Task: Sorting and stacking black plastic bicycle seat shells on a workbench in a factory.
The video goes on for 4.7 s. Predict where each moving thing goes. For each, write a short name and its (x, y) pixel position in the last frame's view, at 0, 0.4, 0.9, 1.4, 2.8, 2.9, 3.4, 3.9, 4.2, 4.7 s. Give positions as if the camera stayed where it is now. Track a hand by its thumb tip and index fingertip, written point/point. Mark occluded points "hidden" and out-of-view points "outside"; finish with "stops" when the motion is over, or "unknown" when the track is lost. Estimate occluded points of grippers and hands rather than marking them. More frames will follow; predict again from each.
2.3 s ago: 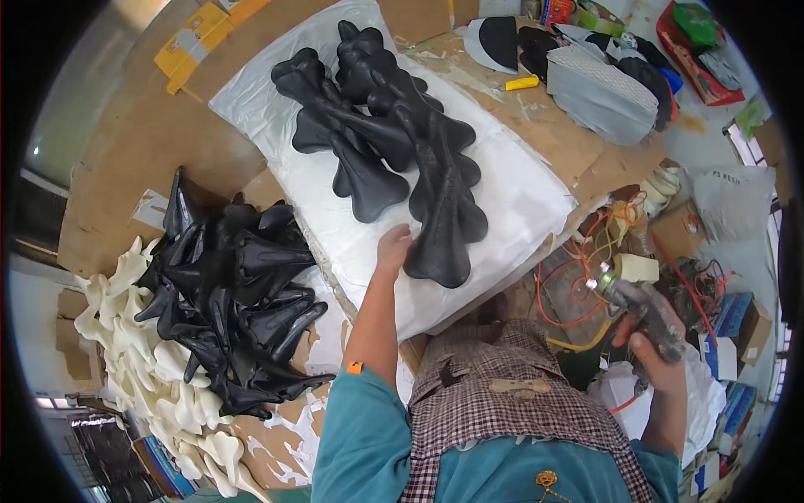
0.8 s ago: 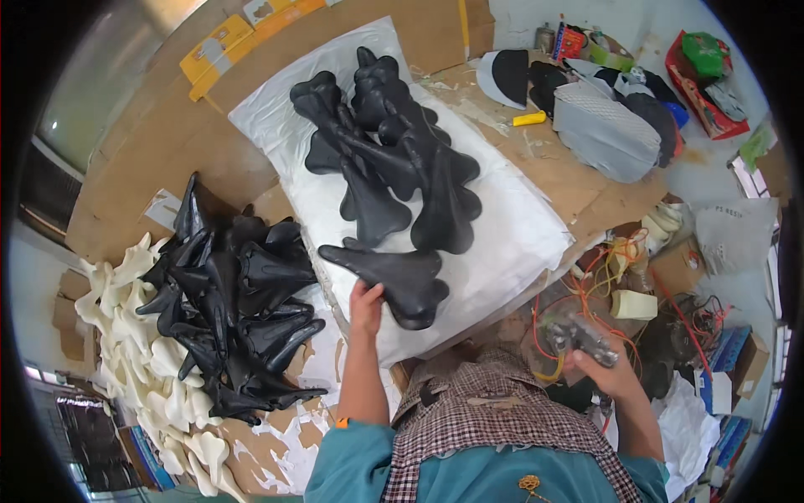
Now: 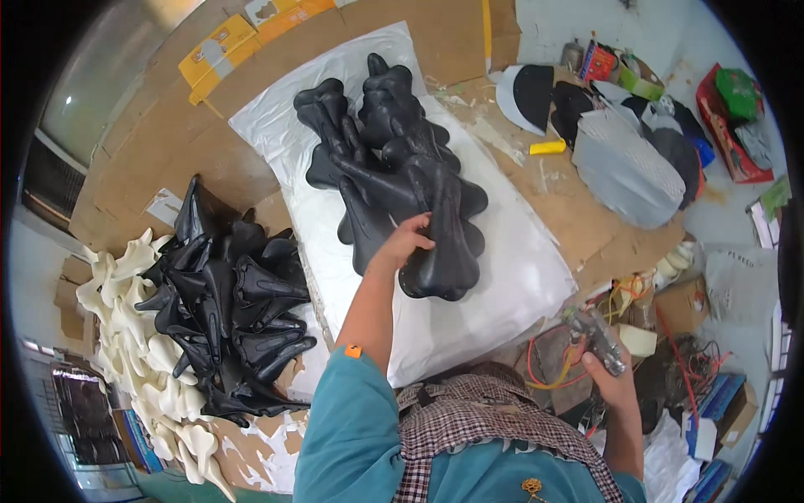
metal spray gun: (595, 340) (564, 298) (611, 303) (580, 306) (560, 336) (555, 345) (514, 332) (549, 371) (550, 362) (568, 338)
black bicycle seat shell: (443, 248) (377, 248) hidden hidden hidden hidden hidden hidden hidden hidden
black bicycle seat shell: (427, 267) (398, 246) hidden hidden hidden hidden hidden hidden hidden hidden
black bicycle seat shell: (465, 235) (465, 235) (465, 235) (445, 243) hidden hidden hidden hidden hidden hidden
black bicycle seat shell: (368, 233) (368, 233) (368, 233) (368, 233) (398, 258) (398, 272) (321, 297) (373, 239) (377, 247) (396, 218)
left hand: (431, 246)/(440, 226) (368, 279)/(363, 250) (319, 287)/(315, 281) (436, 261)/(433, 246) (381, 248)/(382, 240) (379, 260)/(380, 252) (297, 296)/(295, 287) (349, 231)/(350, 224) (356, 245)/(352, 238) (387, 201)/(387, 187)
right hand: (586, 356)/(590, 324) (559, 318)/(560, 286) (604, 328)/(606, 286) (577, 329)/(576, 295) (547, 373)/(554, 320) (543, 381)/(551, 323) (493, 366)/(508, 313) (525, 394)/(543, 353) (530, 381)/(549, 335) (552, 357)/(567, 321)

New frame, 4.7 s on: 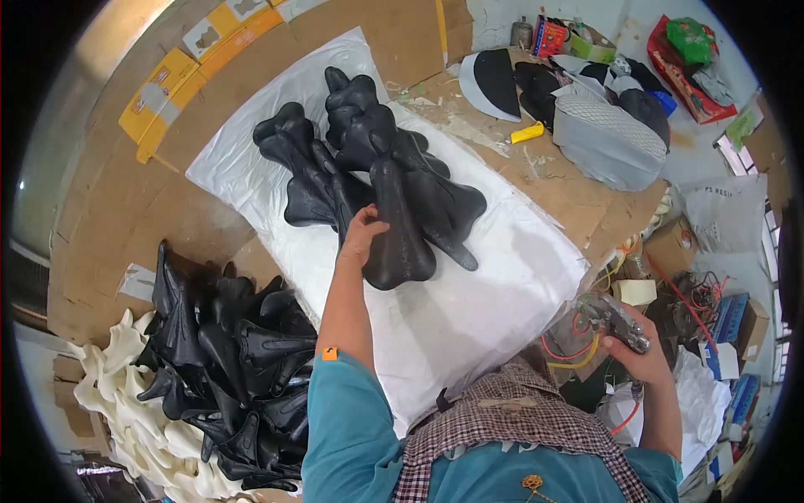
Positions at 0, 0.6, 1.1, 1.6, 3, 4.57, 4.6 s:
metal spray gun: (614, 321) (577, 310) (601, 308) (616, 308) (585, 313) (591, 290) (593, 287)
black bicycle seat shell: (396, 239) (419, 265) (189, 298) hidden hidden hidden hidden
black bicycle seat shell: (356, 216) (356, 216) (356, 216) (356, 216) (371, 175) hidden hidden
black bicycle seat shell: (447, 211) (452, 216) (231, 334) hidden hidden hidden hidden
black bicycle seat shell: (372, 207) (372, 207) (372, 207) (372, 207) (372, 207) (386, 217) (392, 207)
left hand: (385, 225)/(380, 209) (413, 253)/(404, 235) (197, 335)/(187, 340) (404, 229)/(398, 222) (372, 198)/(349, 187) (368, 223)/(373, 207) (374, 212)/(380, 198)
right hand: (606, 343)/(608, 305) (573, 337)/(571, 297) (594, 331)/(599, 294) (609, 331)/(612, 293) (580, 338)/(580, 301) (584, 317)/(583, 276) (588, 313)/(587, 269)

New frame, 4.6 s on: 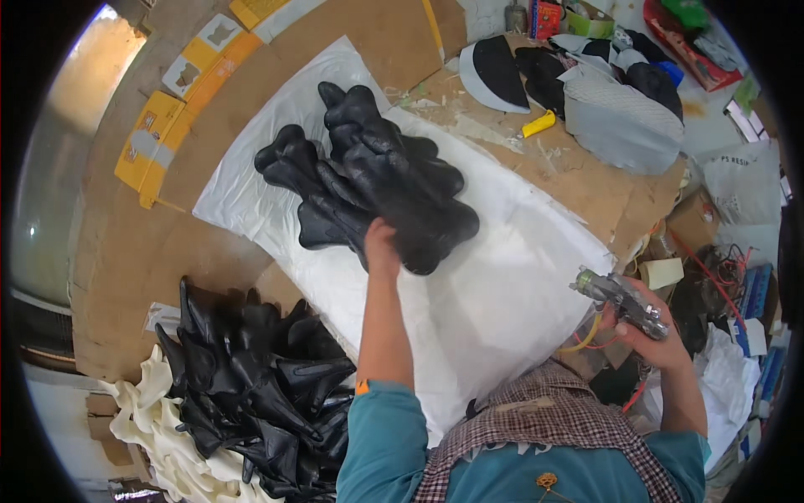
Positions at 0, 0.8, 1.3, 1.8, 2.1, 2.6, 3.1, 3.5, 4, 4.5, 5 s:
metal spray gun: (622, 302) (574, 293) (567, 304) (573, 310) (583, 299) (615, 297) (607, 281) (614, 274) (593, 229) (585, 265) (562, 294)
black bicycle seat shell: (392, 170) (392, 170) (389, 179) (329, 200) (389, 284) (397, 299) (400, 219) (443, 186) (363, 259) (396, 170) (399, 181)
black bicycle seat shell: (428, 183) (428, 183) (428, 183) (428, 183) (428, 183) (428, 183) (428, 183) (446, 210) (367, 233) (424, 195) (429, 202)
left hand: (390, 231)/(394, 215) (244, 359)/(238, 360) (380, 161)/(379, 159) (312, 242)/(311, 233) (380, 311)/(384, 301) (382, 302)/(382, 288) (376, 230)/(377, 213) (440, 202)/(431, 187) (364, 285)/(355, 268) (385, 187)/(382, 180) (401, 188)/(389, 178)
right hand: (617, 330)/(615, 282) (572, 323)/(566, 282) (567, 329)/(561, 293) (573, 337)/(563, 295) (583, 337)/(571, 275) (609, 323)/(611, 279) (605, 303)/(603, 269) (611, 301)/(606, 261) (590, 264)/(583, 214) (582, 292)/(578, 256) (562, 318)/(556, 281)

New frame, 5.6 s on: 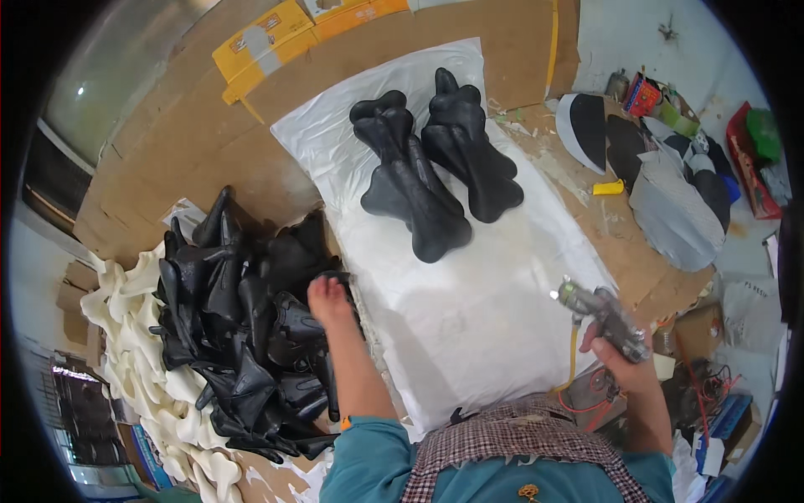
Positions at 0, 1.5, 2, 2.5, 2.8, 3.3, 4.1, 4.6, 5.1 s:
metal spray gun: (603, 317) (594, 302) (572, 299) (589, 305) (600, 316) (568, 309) (590, 259) (607, 246) (584, 272)
black bicycle seat shell: (433, 218) (463, 180) hidden hidden hidden hidden hidden hidden hidden
black bicycle seat shell: (487, 176) (487, 176) (461, 155) (403, 161) (416, 244) (372, 287) (368, 197) (384, 226) (423, 192)
black bicycle seat shell: (392, 195) (392, 195) (392, 195) (392, 195) (392, 195) (392, 195) (392, 195) (428, 233) (445, 217)
left hand: (313, 281)/(316, 279) (434, 187)/(432, 184) (440, 152)/(443, 142) (380, 174)/(380, 166) (396, 265)/(397, 255) (354, 303)/(358, 294) (360, 215)/(361, 205) (391, 246)/(387, 225) (420, 202)/(423, 192)
right hand: (597, 346)/(601, 299) (587, 321)/(590, 294) (568, 318)/(570, 291) (586, 331)/(585, 291) (589, 349)/(592, 298) (559, 339)/(561, 293) (581, 282)/(586, 242) (600, 269)/(607, 230) (578, 296)/(580, 260)

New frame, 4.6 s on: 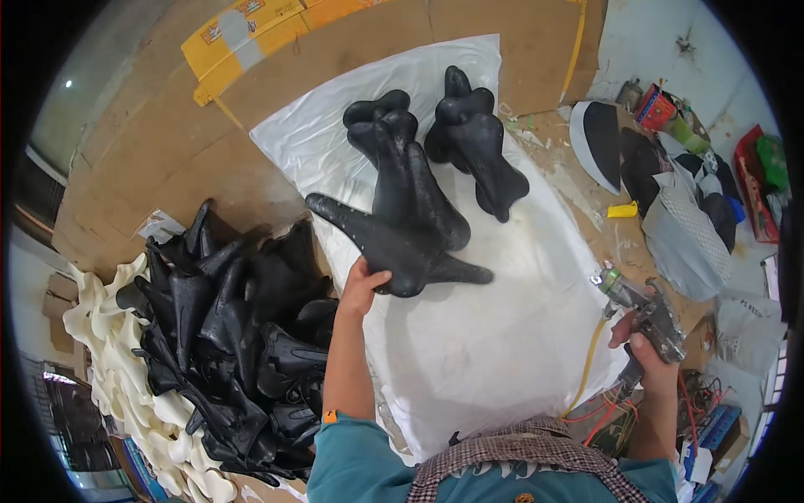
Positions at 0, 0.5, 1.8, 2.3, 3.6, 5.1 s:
metal spray gun: (641, 309) (610, 330) (583, 329) (562, 323) (562, 304) (553, 323)
black bicycle seat shell: (381, 248) (425, 208) (237, 309) hidden hidden hidden
black bicycle seat shell: (433, 264) (452, 243) hidden hidden hidden hidden
black bicycle seat shell: (392, 170) (392, 170) (392, 170) (384, 187) (393, 168) hidden
black bicycle seat shell: hidden hidden (433, 146) (433, 146) (433, 146) (452, 172)
left hand: (389, 274)/(384, 247) (422, 223)/(425, 209) (250, 356)/(236, 355) (371, 192)/(370, 181) (396, 184)/(388, 174) (465, 166)/(447, 161)
right hand: (633, 339)/(640, 287) (602, 358)/(605, 314) (571, 357)/(574, 318) (558, 346)/(559, 306) (557, 328)/(558, 295) (551, 347)/(554, 313)

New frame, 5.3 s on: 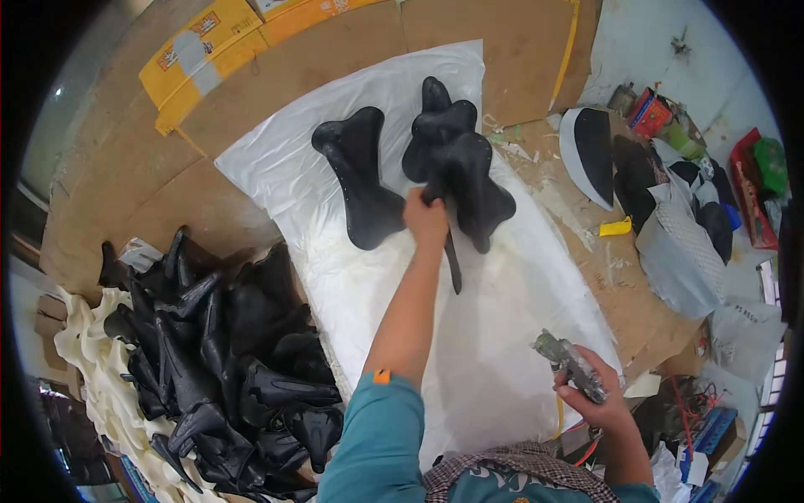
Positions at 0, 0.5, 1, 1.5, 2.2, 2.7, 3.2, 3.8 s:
metal spray gun: (569, 365) (589, 331) (567, 344) (586, 316) (552, 353) (592, 363) (620, 353) (654, 312)
black bicycle seat shell: (443, 207) (303, 282) (390, 216) (316, 215) (363, 252) hidden hidden hidden
black bicycle seat shell: (372, 209) (372, 209) (372, 209) (355, 251) (387, 281) hidden hidden hidden
black bicycle seat shell: (349, 141) (349, 141) (349, 141) (349, 141) (320, 190) hidden hidden hidden
black bicycle seat shell: hidden hidden hidden hidden (444, 165) (444, 165) (445, 163) (435, 202)
left hand: (443, 197)/(426, 189) (278, 294)/(274, 265) (381, 210)/(372, 201) (309, 241)/(301, 219) (361, 247)/(348, 239) (245, 277)/(243, 276) (437, 185)/(438, 181) (380, 227)/(387, 208)
right hand: (562, 390)/(568, 353) (569, 369)/(580, 310) (559, 370)/(564, 327) (576, 345)/(583, 295) (551, 374)/(548, 340) (581, 386)/(593, 347) (611, 376)/(621, 336) (642, 339)/(649, 296)

